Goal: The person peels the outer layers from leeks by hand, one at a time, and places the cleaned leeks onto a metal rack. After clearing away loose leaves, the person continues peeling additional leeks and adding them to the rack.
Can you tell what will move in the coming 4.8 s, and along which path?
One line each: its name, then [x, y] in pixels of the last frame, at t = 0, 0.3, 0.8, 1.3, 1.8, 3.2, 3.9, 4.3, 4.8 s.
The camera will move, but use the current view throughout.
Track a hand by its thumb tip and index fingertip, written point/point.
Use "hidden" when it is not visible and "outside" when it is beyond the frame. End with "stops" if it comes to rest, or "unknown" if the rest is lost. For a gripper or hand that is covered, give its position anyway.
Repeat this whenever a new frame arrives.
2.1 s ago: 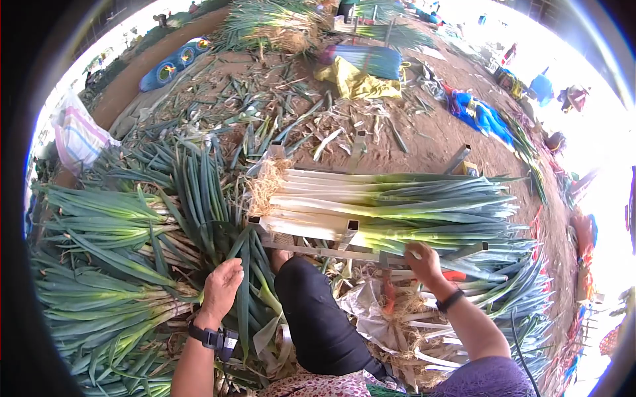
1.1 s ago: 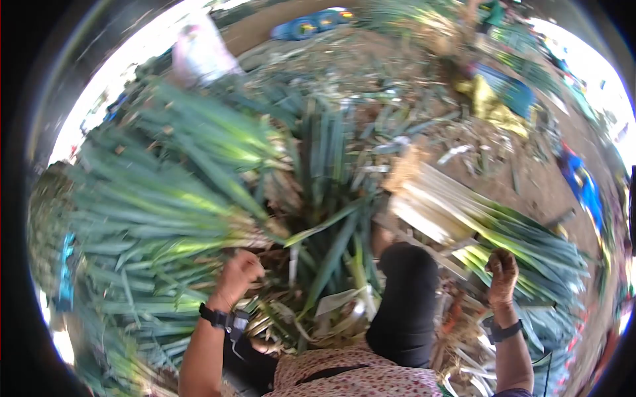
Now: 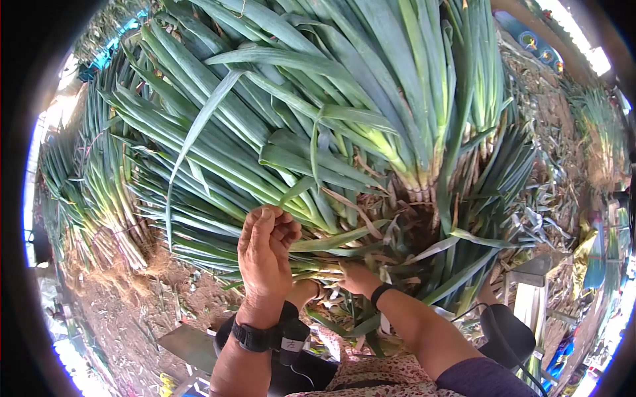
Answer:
leek with green leaves: [296, 272] [298, 280] outside outside outside [580, 375] [543, 382] outside hidden
left hand: [263, 213]/[276, 213] [264, 211]/[277, 211] [403, 359]/[407, 338] [485, 349]/[486, 325] [476, 357]/[489, 321] outside/[544, 320] [496, 330]/[495, 309] [475, 320]/[467, 298] [154, 196]/[151, 206]
right hand: [343, 280]/[344, 267] [354, 294]/[355, 281] [438, 345]/[449, 318] [450, 375]/[463, 350] [447, 347]/[461, 319] [479, 368]/[474, 341] [455, 371]/[462, 340] [488, 368]/[480, 365] outside/[442, 391]

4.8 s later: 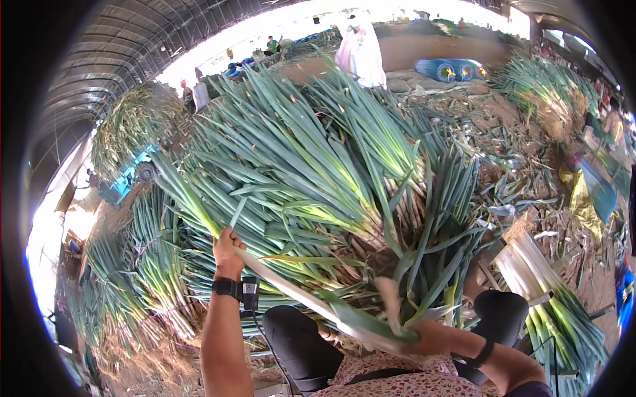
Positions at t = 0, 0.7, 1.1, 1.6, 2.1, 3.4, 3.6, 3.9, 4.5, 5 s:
leek with green leaves: [219, 233] [216, 222] [239, 221] [242, 219] [247, 225] [240, 220] [246, 220] [249, 220] [242, 215] [285, 202]
left hand: [226, 228]/[224, 231] [220, 225]/[231, 220] [264, 232]/[267, 225] [267, 231]/[267, 223] [266, 234]/[268, 237] [253, 238]/[254, 224] [263, 240]/[260, 226] [267, 239]/[262, 223] [247, 241]/[260, 219] [291, 240]/[306, 227]
right hand: [407, 355]/[410, 344] [334, 310]/[334, 290] [342, 312]/[349, 299] [338, 303]/[344, 292] [340, 306]/[343, 295] [334, 331]/[331, 328] [334, 331]/[334, 329] [331, 334]/[341, 330] [339, 328]/[341, 330] [375, 285]/[368, 265]

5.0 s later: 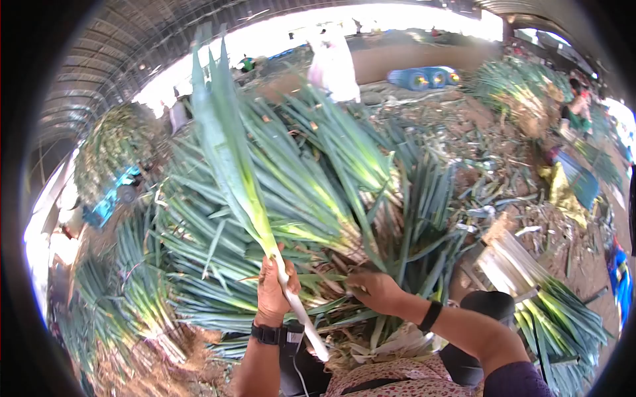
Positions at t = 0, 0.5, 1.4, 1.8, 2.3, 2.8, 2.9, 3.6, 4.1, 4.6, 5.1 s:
leek with green leaves: [260, 223] [497, 259] [539, 281] hidden hidden hidden hidden hidden hidden hidden hidden
leek with green leaves: hidden hidden hidden [281, 336] [288, 330] [275, 282] [278, 260] [308, 237] [317, 236] [301, 242] [318, 231]
left hand: [269, 260]/[282, 246] [426, 279]/[435, 257] [309, 283]/[305, 274] [314, 334]/[307, 332] [308, 318]/[313, 320] [331, 291]/[326, 284] [319, 284]/[318, 275] [325, 256]/[315, 246] [328, 260]/[331, 253] [318, 249]/[309, 246] [337, 263]/[319, 233]
right hand: [355, 298]/[347, 280] [507, 263]/[502, 258] [533, 301]/[544, 285] [544, 290]/[549, 281] [544, 266]/[544, 266] [351, 311]/[351, 288] [352, 308]/[354, 291] [345, 300]/[350, 285] [350, 288]/[349, 266] [364, 301]/[369, 290] [341, 288]/[344, 263]

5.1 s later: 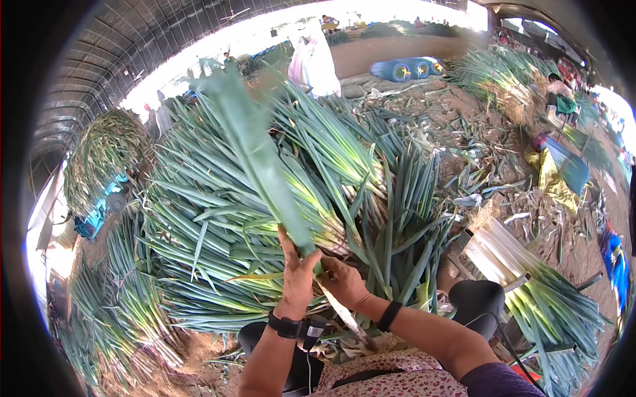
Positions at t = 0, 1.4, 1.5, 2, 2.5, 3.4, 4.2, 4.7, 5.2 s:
leek with green leaves: [293, 228] [189, 256] [177, 268] [162, 286] [194, 297] [219, 247] [507, 274] [564, 261] [544, 261]
left hand: [313, 260]/[293, 230] [178, 233]/[179, 236] [160, 243]/[162, 247] [143, 266]/[148, 270] [204, 289]/[203, 289] [249, 262]/[246, 251] [474, 277]/[479, 259] [381, 268]/[378, 253] [349, 298]/[343, 286]
right hand: [319, 284]/[321, 258] [379, 349]/[390, 340] [393, 348]/[407, 342] [326, 341]/[316, 303] [318, 359]/[331, 352] [312, 342]/[309, 323] [514, 277]/[508, 267] [568, 271]/[568, 257] [548, 265]/[548, 258]

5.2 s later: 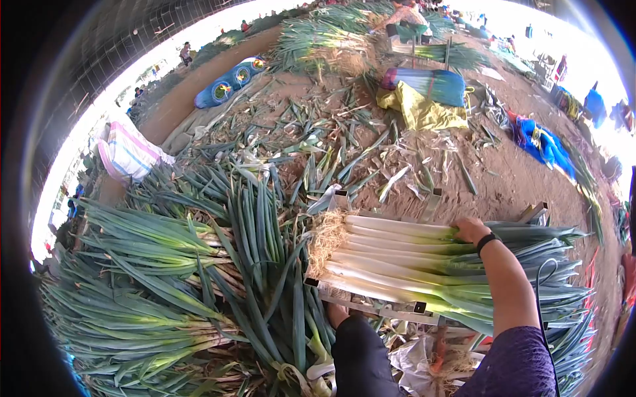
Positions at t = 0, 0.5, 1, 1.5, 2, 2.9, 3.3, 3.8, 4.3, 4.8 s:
leek with green leaves: [449, 233] [461, 234] [452, 226] [456, 219] [442, 233] [329, 293] hidden hidden hidden hidden
leek with broad green leaves: hidden hidden hidden hidden hidden hidden [176, 344] [207, 324] [216, 320] [184, 335]
left hand: outside/[231, 391] [257, 391]/[249, 383] [256, 393]/[249, 384] [257, 391]/[252, 381] [259, 396]/[253, 390] [182, 373]/[185, 367] [182, 395]/[180, 385] outside/[176, 393] [187, 396]/[184, 387] outside/[185, 387]
right hand: [457, 238]/[452, 227] [463, 220]/[462, 211] [455, 232]/[457, 225] [461, 225]/[459, 216] [454, 232]/[451, 229] [298, 274]/[287, 266] [249, 370]/[247, 362] [263, 336]/[269, 339] [276, 350]/[284, 335] [252, 355]/[254, 337]

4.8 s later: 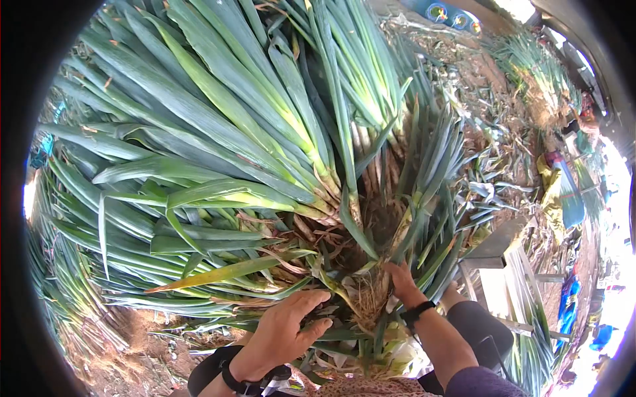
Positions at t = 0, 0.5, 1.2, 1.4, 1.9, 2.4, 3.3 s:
leek with broad green leaves: [409, 218] outside outside outside [134, 373] [119, 367] outside
slender leek: [396, 213] [324, 236] [314, 305] [311, 327] [303, 382] [303, 382] hidden
left hand: [330, 326]/[325, 297] [339, 312]/[338, 292] [289, 371]/[306, 321] [279, 387]/[279, 326] [138, 361]/[154, 316] [96, 335]/[127, 298] [299, 360]/[315, 317]
right hand: [380, 273]/[389, 254] [335, 358]/[337, 327] [304, 377]/[313, 333] [301, 378]/[302, 352] [319, 363]/[321, 344] [332, 356]/[339, 352] [309, 364]/[329, 354]

